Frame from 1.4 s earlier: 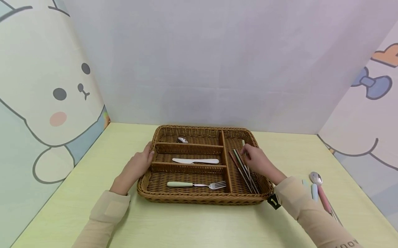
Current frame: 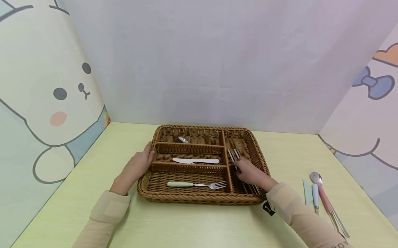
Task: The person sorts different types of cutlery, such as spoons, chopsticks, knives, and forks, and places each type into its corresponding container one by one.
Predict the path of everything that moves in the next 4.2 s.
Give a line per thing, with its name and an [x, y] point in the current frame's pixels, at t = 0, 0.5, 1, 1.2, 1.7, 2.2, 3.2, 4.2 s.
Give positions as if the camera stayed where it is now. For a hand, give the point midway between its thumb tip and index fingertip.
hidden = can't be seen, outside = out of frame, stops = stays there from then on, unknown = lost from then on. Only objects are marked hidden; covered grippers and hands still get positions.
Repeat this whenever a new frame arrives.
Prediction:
right hand: [235, 171] [235, 171] [243, 165] [251, 164] [270, 163] [290, 174] [309, 196] [303, 195]

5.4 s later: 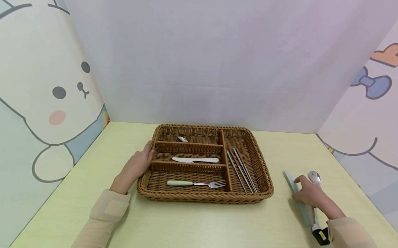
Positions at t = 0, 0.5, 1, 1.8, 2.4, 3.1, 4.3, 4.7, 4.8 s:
pale blue knife: [298, 197] [301, 189] [300, 178] [276, 160] [251, 151] [229, 151] [206, 161] [201, 161] [201, 161]
right hand: [299, 191] [299, 182] [297, 173] [275, 159] [251, 153] [228, 154] [208, 162] [208, 165] [207, 168]

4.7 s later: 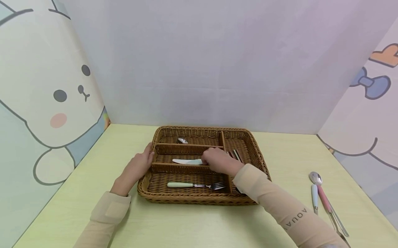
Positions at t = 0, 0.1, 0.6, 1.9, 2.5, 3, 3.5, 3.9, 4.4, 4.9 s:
right hand: [209, 167] [208, 169] [204, 168] [220, 158] [246, 156] [276, 160] [302, 178] [316, 190] unknown

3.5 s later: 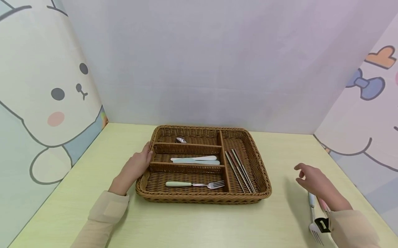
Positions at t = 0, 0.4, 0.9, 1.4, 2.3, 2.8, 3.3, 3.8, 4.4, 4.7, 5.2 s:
blue-handled fork: [313, 211] [313, 211] [312, 211] [312, 211] [304, 201] [299, 189] [292, 179] [277, 175] [255, 176] [243, 177] [227, 177]
right hand: [300, 177] [313, 189] unknown

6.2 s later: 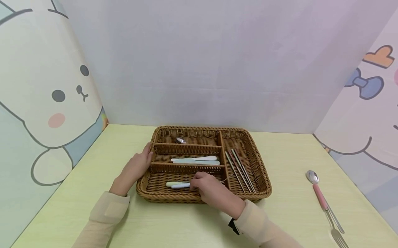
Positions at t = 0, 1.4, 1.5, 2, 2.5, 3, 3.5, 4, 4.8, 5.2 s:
blue-handled fork: [201, 184] [194, 191] stops
right hand: [195, 192] [193, 196] [192, 196] [193, 188] [213, 177] [244, 168] [275, 172] [296, 182] [318, 192] [320, 192]

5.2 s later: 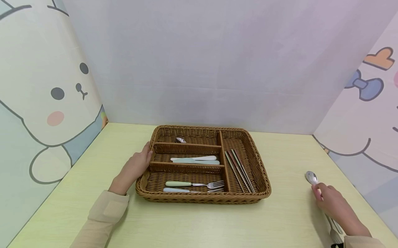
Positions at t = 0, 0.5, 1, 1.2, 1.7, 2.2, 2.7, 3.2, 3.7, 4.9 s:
pink-handled fork: [328, 216] [327, 216] [326, 214] [325, 213] [320, 204] [314, 195] [304, 190] [288, 184] [270, 180] [229, 180]
right hand: [319, 193] [321, 196] [321, 200] [319, 198] [314, 194] [305, 187] [292, 180] [272, 176] [255, 174] [214, 182]

